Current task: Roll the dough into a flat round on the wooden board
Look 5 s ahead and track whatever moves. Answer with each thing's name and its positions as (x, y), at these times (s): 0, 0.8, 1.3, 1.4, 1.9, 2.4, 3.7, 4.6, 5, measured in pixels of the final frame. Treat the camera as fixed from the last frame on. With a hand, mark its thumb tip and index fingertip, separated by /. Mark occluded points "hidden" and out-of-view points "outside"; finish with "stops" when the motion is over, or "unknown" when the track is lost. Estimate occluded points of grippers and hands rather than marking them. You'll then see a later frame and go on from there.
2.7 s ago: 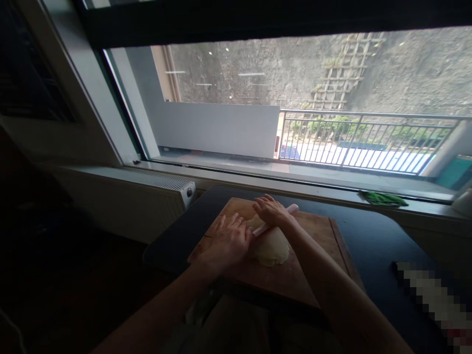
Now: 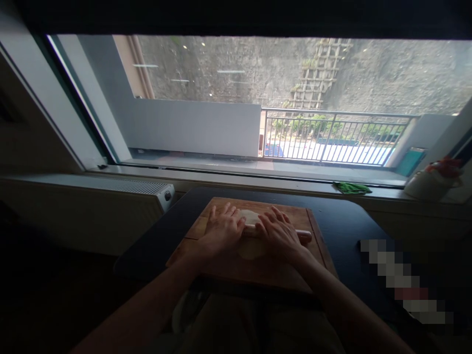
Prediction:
wooden rolling pin with red and white label: (258, 231) (262, 238) (268, 225) (268, 234) (235, 226) (217, 233) (220, 228) (225, 228) (229, 221)
left hand: (242, 221)/(242, 214) (242, 229)/(241, 217) (251, 210)/(250, 207) (247, 216)/(247, 210) (219, 234)/(218, 228) (189, 237)/(195, 227) (185, 229)/(194, 219) (195, 222)/(202, 217) (206, 211)/(212, 208)
right hand: (259, 225)/(258, 219) (274, 248)/(269, 230) (286, 235)/(277, 223) (290, 249)/(278, 231) (252, 226)/(252, 226) (247, 232)/(248, 219) (245, 239)/(248, 221) (247, 232)/(250, 224) (247, 219)/(252, 212)

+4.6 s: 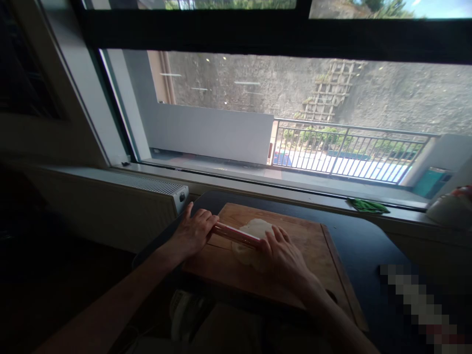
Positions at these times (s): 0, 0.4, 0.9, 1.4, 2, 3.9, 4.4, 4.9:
wooden rolling pin with red and white label: (240, 236) (244, 229) (250, 220) (253, 220) (242, 227) (272, 249) (278, 241) (275, 238)
left hand: (212, 227)/(219, 222) (222, 216)/(228, 214) (233, 211)/(238, 209) (245, 217)/(250, 213) (230, 233)/(234, 225) (255, 226)/(258, 220) (262, 218)/(262, 217) (264, 216)/(263, 213)
right hand: (263, 242)/(265, 235) (263, 229)/(267, 221) (264, 218)/(269, 213) (261, 223)/(272, 215) (268, 208)/(268, 213) (298, 266)/(290, 251) (304, 263)/(293, 245) (294, 248)/(292, 246)

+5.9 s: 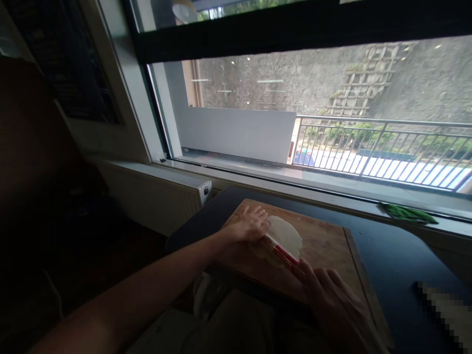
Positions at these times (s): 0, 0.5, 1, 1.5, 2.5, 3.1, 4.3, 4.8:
wooden rolling pin with red and white label: (280, 252) (283, 248) (273, 258) (279, 248) (272, 262) (280, 248) (279, 252) (284, 262)
left hand: (270, 223)/(269, 215) (279, 217)/(275, 211) (252, 237)/(254, 228) (261, 226)/(260, 218) (257, 248)/(257, 232) (260, 234)/(257, 222) (262, 272)/(264, 252) (270, 293)/(278, 268)
right hand: (311, 292)/(298, 263) (305, 273)/(300, 257) (300, 270)/(296, 260) (299, 244)/(300, 239) (303, 262)/(302, 247) (298, 231)/(296, 228) (290, 220)/(287, 221) (295, 225)/(289, 223)

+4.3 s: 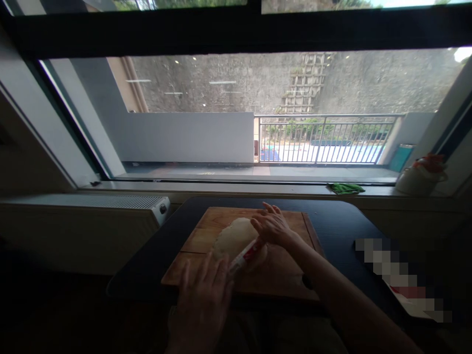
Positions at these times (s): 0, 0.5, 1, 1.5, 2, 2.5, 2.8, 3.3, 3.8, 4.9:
wooden rolling pin with red and white label: (246, 256) (252, 264) (240, 254) (256, 267) (251, 262) (236, 261) (249, 267) (229, 254) (231, 269) (244, 238)
left hand: (230, 284)/(231, 262) (238, 303)/(244, 274) (227, 302)/(231, 273) (246, 321)/(251, 285) (242, 322)/(247, 284) (222, 318)/(231, 280) (229, 331)/(239, 291) (197, 282)/(201, 264) (212, 285)/(210, 270) (230, 213)/(228, 216)
right hand: (253, 221)/(252, 222) (259, 224)/(255, 223) (231, 221)/(234, 215) (258, 226)/(253, 220) (245, 227)/(243, 223) (225, 224)/(229, 217) (252, 229)/(251, 224) (232, 221)/(235, 213) (258, 245)/(259, 232) unknown

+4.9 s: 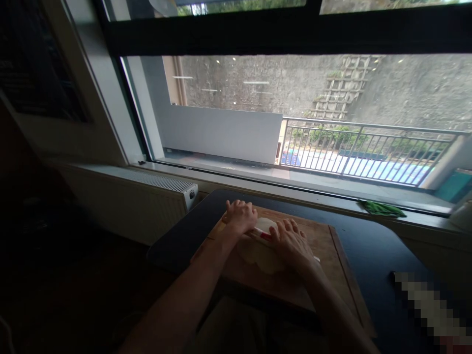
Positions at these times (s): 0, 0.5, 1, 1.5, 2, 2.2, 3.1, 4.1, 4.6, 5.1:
wooden rolling pin with red and white label: (267, 237) (263, 257) (262, 260) (265, 244) (255, 257) (283, 256) (283, 250) (287, 247) (288, 256) (279, 256)
left hand: (257, 210)/(253, 212) (245, 232)/(246, 226) (246, 238)/(246, 230) (257, 211)/(253, 211) (236, 239)/(238, 230) (265, 224)/(265, 218) (272, 214)/(268, 209) (280, 207)/(277, 206) (277, 222)/(275, 215) (274, 217)/(270, 211)

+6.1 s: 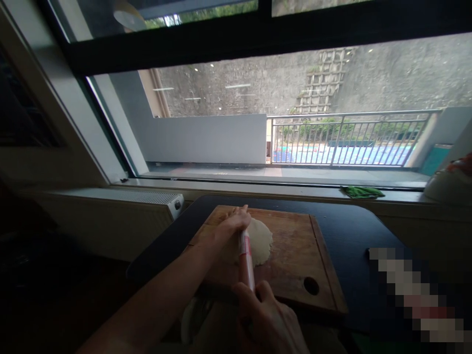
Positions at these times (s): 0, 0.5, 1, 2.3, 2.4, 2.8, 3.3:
wooden rolling pin with red and white label: (246, 256) (249, 257) hidden (229, 235) (227, 235) (226, 235) (227, 240)
right hand: (250, 324)/(234, 295) (241, 330)/(226, 306) (239, 318)/(231, 284) (270, 221)/(262, 219) (270, 222)/(263, 221) (265, 221)/(261, 227) (267, 233)/(262, 226)

